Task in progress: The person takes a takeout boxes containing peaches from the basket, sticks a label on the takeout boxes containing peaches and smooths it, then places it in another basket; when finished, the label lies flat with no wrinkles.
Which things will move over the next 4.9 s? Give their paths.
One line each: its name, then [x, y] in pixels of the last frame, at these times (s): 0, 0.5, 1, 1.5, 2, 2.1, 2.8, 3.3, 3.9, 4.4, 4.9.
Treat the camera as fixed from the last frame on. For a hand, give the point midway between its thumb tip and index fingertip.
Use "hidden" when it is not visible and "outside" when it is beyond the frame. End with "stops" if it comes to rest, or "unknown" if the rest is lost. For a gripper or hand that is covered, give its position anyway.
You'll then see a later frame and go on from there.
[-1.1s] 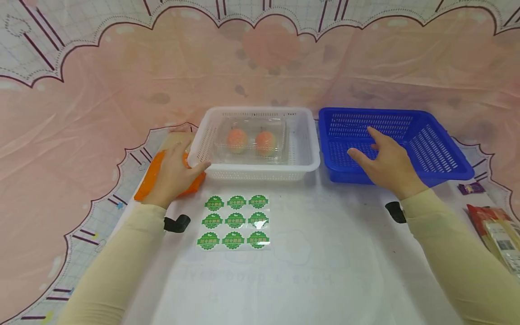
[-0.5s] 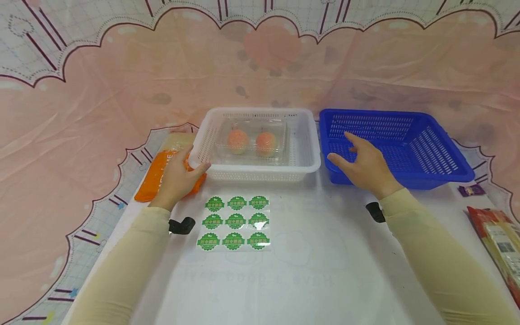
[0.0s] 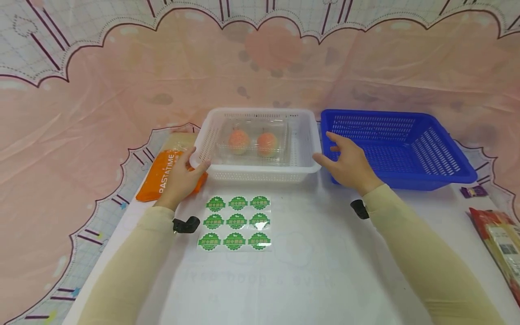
clear takeout box with two peaches: [253, 141] [253, 141] [253, 141] [253, 141] [252, 141] [252, 141] [253, 141] [252, 141] [254, 137] [256, 134] [258, 128]
right hand: [315, 144] [296, 141] [282, 138] [276, 136] [272, 135] [273, 135] [272, 137] [271, 137] [271, 134] [274, 131] [280, 123]

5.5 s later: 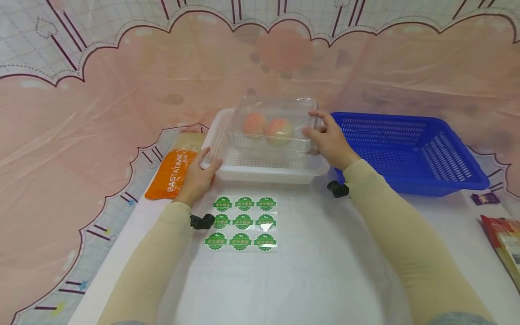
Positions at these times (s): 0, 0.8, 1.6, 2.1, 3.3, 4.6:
clear takeout box with two peaches: [273, 125] [292, 137] [312, 166] [318, 182] [336, 212] [343, 220]
right hand: [300, 121] [325, 131] [351, 164] [357, 182] [379, 213] [380, 221]

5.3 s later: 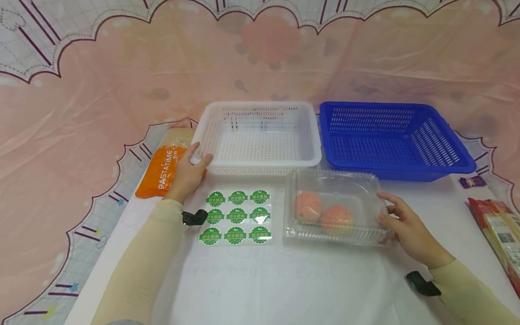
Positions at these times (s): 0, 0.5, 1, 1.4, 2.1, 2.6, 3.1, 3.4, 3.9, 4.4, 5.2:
left hand: [200, 147] [200, 147] [200, 146] [199, 146] [200, 146] [199, 146] [199, 146] [199, 147] [196, 149] [190, 158] [192, 188]
right hand: [371, 203] [372, 198] [370, 197] [368, 197] [368, 197] [369, 195] [371, 196] [375, 197] [386, 196] [382, 191] [340, 192]

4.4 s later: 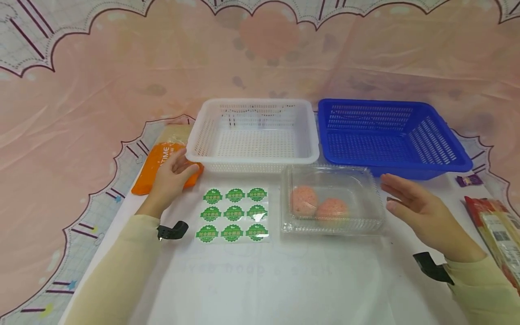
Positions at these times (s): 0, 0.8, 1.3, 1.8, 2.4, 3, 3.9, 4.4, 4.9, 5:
left hand: [187, 155] [189, 186] [195, 196] [199, 195] stops
right hand: [380, 190] [337, 191] [318, 194] [297, 197] [286, 205] [274, 226] [250, 242] [244, 239] stops

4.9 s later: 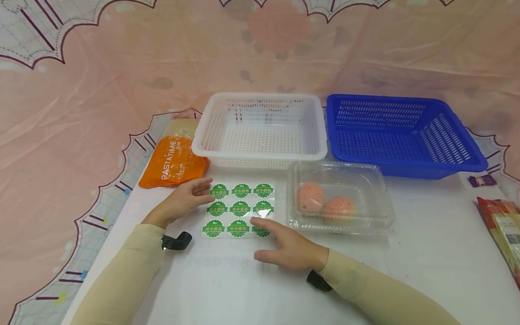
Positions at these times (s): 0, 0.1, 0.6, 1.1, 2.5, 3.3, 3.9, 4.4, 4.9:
sheet of green stickers: [240, 209] [240, 209] [239, 209] [238, 207] [234, 208] [232, 204] [234, 198] stops
round green label: [219, 190] [219, 190] [218, 188] [217, 185] [212, 185] [209, 180] [208, 176] [209, 173] [211, 173]
left hand: [209, 189] [208, 189] [209, 187] [209, 184] [210, 186] [206, 179] [205, 173] stops
right hand: [247, 236] [247, 236] [246, 237] [246, 238] [245, 237] [250, 222] [254, 208] [248, 197] [238, 185]

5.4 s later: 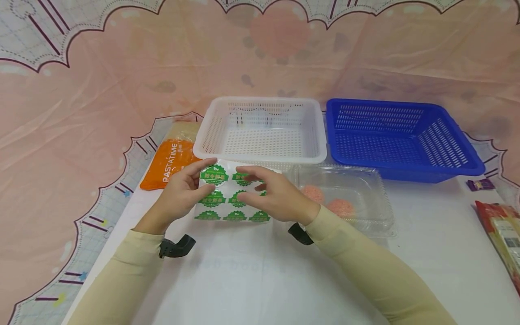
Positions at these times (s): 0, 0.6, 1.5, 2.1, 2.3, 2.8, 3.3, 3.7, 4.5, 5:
sheet of green stickers: [237, 195] [237, 195] [238, 196] [238, 197] [239, 198] [240, 199] [240, 198] [237, 198] [225, 191] [225, 196]
round green label: [214, 175] [217, 175] [217, 177] [219, 181] [220, 182] [223, 183] [229, 180] [236, 179] [261, 177] [290, 176]
left hand: [212, 173] [213, 175] [213, 174] [215, 177] [217, 178] [218, 179] [217, 177] [212, 173] [194, 168] [192, 170]
right hand: [232, 183] [227, 182] [225, 183] [223, 186] [223, 187] [223, 189] [228, 183] [236, 181] [261, 178] [288, 178]

